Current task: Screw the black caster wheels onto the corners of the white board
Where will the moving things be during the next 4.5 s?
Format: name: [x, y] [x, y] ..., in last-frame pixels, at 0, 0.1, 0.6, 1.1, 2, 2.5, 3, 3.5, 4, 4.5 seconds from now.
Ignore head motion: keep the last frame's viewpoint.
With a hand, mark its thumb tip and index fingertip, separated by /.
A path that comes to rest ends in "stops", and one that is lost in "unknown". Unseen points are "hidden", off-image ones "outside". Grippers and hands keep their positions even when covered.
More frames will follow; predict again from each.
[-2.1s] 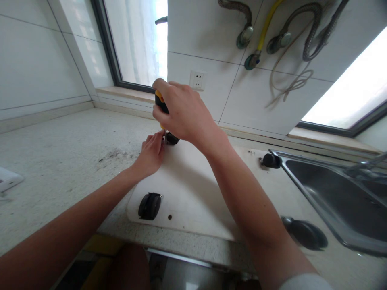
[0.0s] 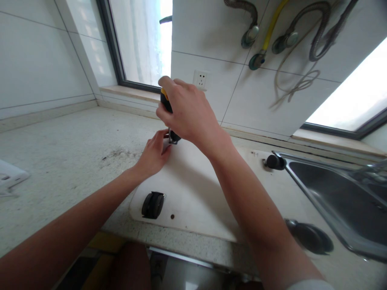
yellow and black screwdriver: [166, 106] [167, 107] [169, 113] [171, 116] [170, 118] [170, 120] [163, 109] [163, 105] [163, 102] [171, 86]
left hand: [168, 147]/[170, 134] [168, 147]/[171, 134] [168, 146]/[171, 134] [169, 146]/[172, 133] [166, 146]/[170, 133] [166, 143]/[170, 131] [166, 142]/[169, 136] [167, 143]/[170, 137] [166, 138]/[169, 134] [120, 140]/[106, 145]
right hand: [166, 103]/[161, 103] [168, 104]/[162, 104] [160, 90]/[165, 103] [161, 92]/[161, 99] [168, 96]/[160, 85] [161, 97]/[157, 95] [155, 106]/[150, 96] [156, 102]/[151, 97] [159, 100]/[150, 82] [162, 81]/[153, 47]

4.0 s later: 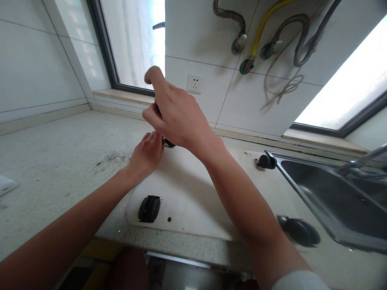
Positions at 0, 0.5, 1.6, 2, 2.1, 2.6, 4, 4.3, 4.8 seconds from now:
yellow and black screwdriver: [157, 107] [164, 93] [178, 114] [174, 120] [175, 121] [174, 114] [175, 118] [176, 117] [178, 105]
left hand: [161, 142]/[165, 137] [115, 144]/[100, 150] [164, 144]/[165, 131] stops
right hand: [152, 106]/[144, 89] [155, 88]/[145, 57] [180, 96]/[173, 86] [175, 101]/[170, 91] [173, 100]/[172, 94] [167, 97]/[171, 100] [170, 100]/[165, 85] [175, 97]/[168, 84] [178, 85]/[170, 72]

